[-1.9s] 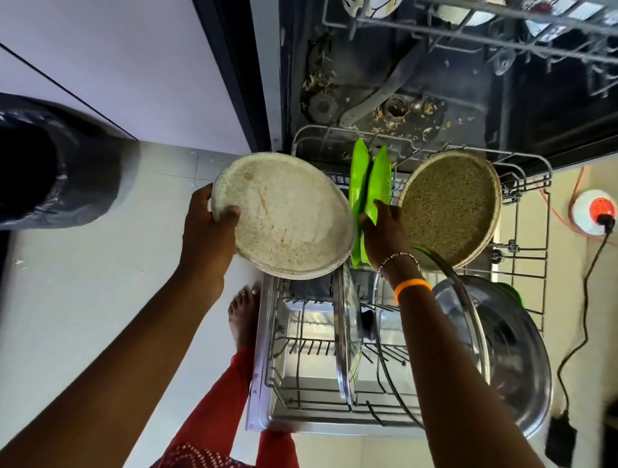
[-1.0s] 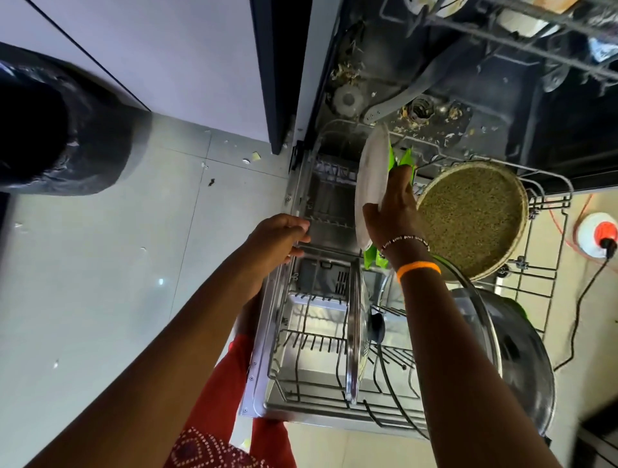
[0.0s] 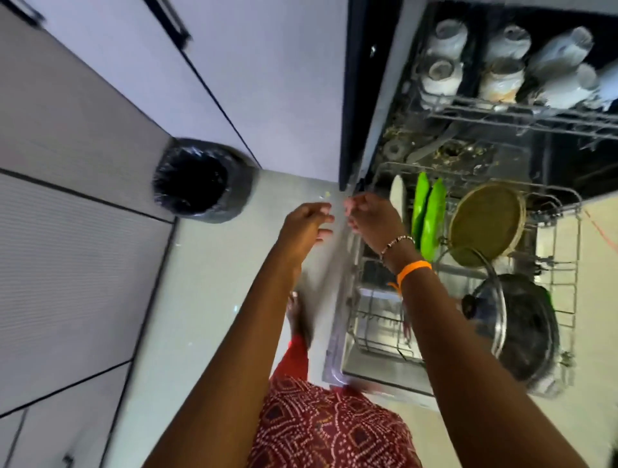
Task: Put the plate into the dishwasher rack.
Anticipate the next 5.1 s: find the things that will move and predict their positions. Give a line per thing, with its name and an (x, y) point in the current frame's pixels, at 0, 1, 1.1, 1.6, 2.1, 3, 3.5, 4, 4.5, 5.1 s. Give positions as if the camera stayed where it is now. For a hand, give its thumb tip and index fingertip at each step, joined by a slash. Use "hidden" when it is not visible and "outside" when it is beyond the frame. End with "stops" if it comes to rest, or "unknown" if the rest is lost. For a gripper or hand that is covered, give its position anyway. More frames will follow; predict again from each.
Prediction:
grey speckled plate: hidden outside outside outside outside outside outside outside (282, 411) (397, 341)
small glass lid: hidden outside outside outside outside outside outside outside (383, 407) (475, 404)
left hand: (324, 211)/(332, 206) outside outside outside outside outside outside outside (274, 384)/(279, 376) (403, 325)/(404, 300)
right hand: (343, 205)/(341, 206) outside outside outside outside outside outside (57, 122)/(14, 131) (400, 435)/(395, 432) (483, 404)/(489, 407)

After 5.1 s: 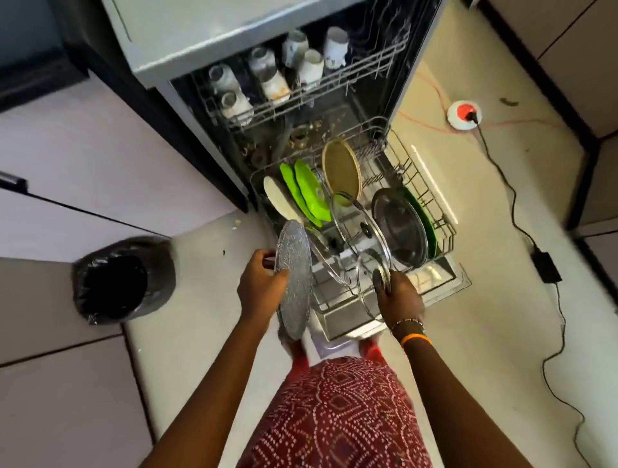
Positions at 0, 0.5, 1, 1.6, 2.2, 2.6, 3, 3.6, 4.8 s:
grey speckled plate: (294, 280) (348, 253) (351, 248) (354, 246) (357, 249) (351, 255) (344, 247) (312, 194) (383, 151)
small glass lid: (373, 284) (425, 233) (397, 235) (391, 237) (380, 238) (377, 237) (374, 240) stops
left hand: (284, 267)/(278, 252) (342, 244)/(331, 231) (348, 242)/(335, 229) (353, 240)/(337, 228) (354, 242)/(343, 230) (349, 247)/(334, 238) (336, 243)/(323, 232) (296, 206)/(280, 202) (367, 166)/(365, 171)
right hand: (377, 280)/(386, 280) (435, 244)/(442, 232) (404, 246)/(407, 235) (401, 235)/(400, 230) (392, 230)/(389, 224) (387, 237)/(384, 234) (387, 251)/(386, 243) (374, 207)/(365, 212) (396, 151)/(395, 148)

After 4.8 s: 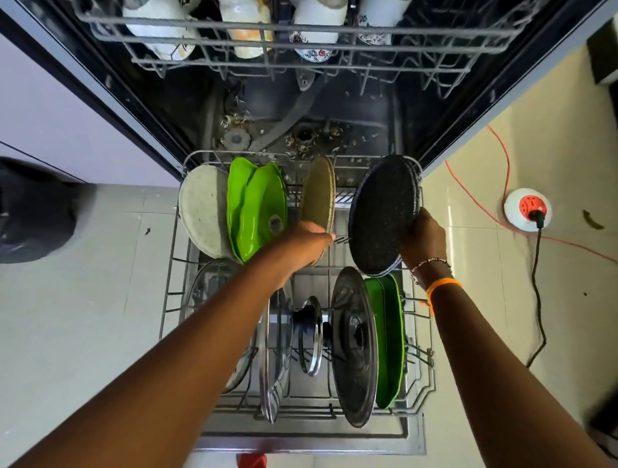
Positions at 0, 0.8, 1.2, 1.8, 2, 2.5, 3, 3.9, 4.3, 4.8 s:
grey speckled plate: (384, 215) (364, 212) stops
left hand: (334, 231)/(332, 236) (237, 214)/(248, 206) outside unknown
right hand: (402, 225)/(404, 219) (323, 243)/(313, 233) (48, 311)/(24, 302) unknown

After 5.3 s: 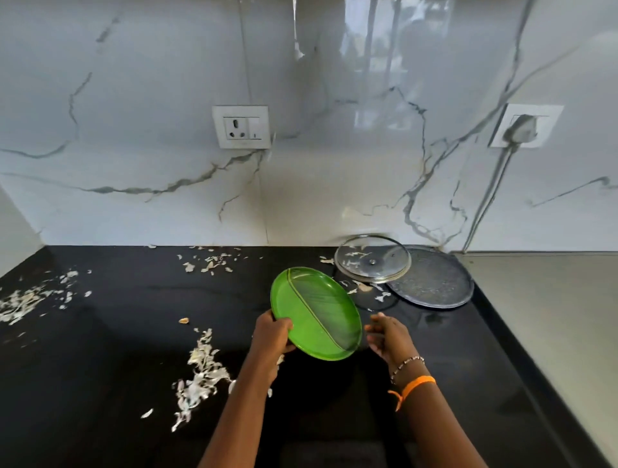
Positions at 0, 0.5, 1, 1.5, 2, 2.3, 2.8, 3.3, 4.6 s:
round green leaf-pattern plate: (316, 314) (317, 312) (322, 287) (326, 378) outside outside outside outside outside
medium glass lid with black knob: (372, 259) (374, 257) (402, 260) (478, 383) outside outside outside outside outside
left hand: (289, 324)/(293, 311) (296, 313)/(291, 307) (293, 298)/(293, 295) (282, 387)/(276, 378) outside outside outside outside outside
right hand: (377, 315)/(371, 321) (382, 269)/(380, 268) (421, 273)/(419, 275) (510, 415)/(492, 414) outside unknown

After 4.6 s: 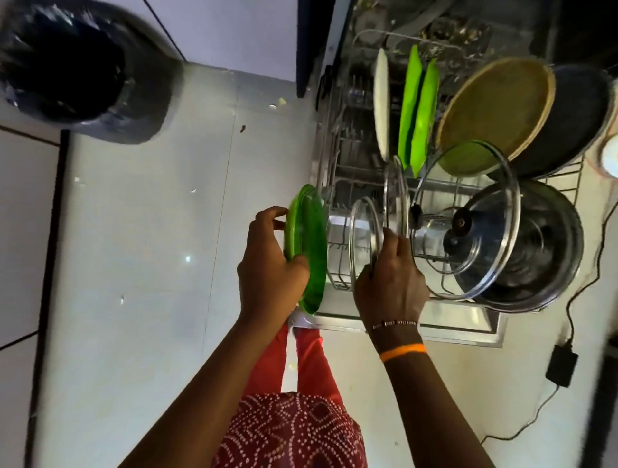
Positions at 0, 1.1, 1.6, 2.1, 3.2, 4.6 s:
round green leaf-pattern plate: (306, 249) (312, 243) (313, 237) (305, 231) (309, 238) (309, 243)
left hand: (302, 256)/(288, 210) (311, 244)/(295, 205) (311, 239)/(295, 200) (301, 231)/(286, 194) (309, 237)/(294, 200) (311, 239)/(296, 204)
right hand: (378, 269)/(384, 234) (385, 223)/(397, 189) (373, 203)/(387, 175) (359, 206)/(375, 191) (379, 216)/(382, 181) (367, 202)/(374, 166)

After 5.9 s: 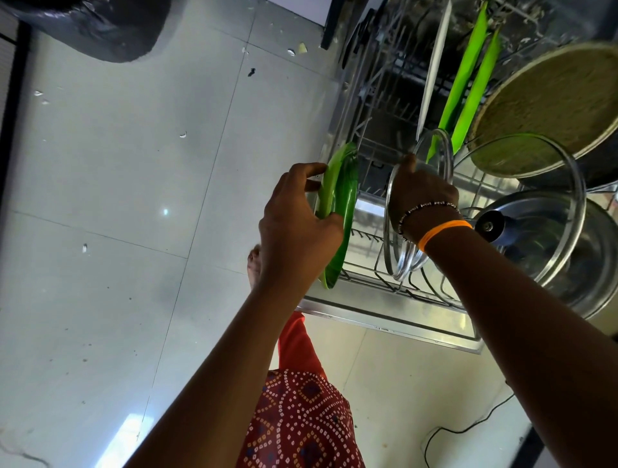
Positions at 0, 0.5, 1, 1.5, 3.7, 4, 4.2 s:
round green leaf-pattern plate: (337, 215) (337, 218) (343, 220) (340, 223) (340, 221) (342, 225) (346, 227)
left hand: (338, 214)/(327, 165) (338, 215)/(327, 166) (343, 218)/(333, 169) (341, 220)/(330, 171) (342, 218)/(331, 170) (345, 221)/(335, 175) (351, 222)/(339, 176)

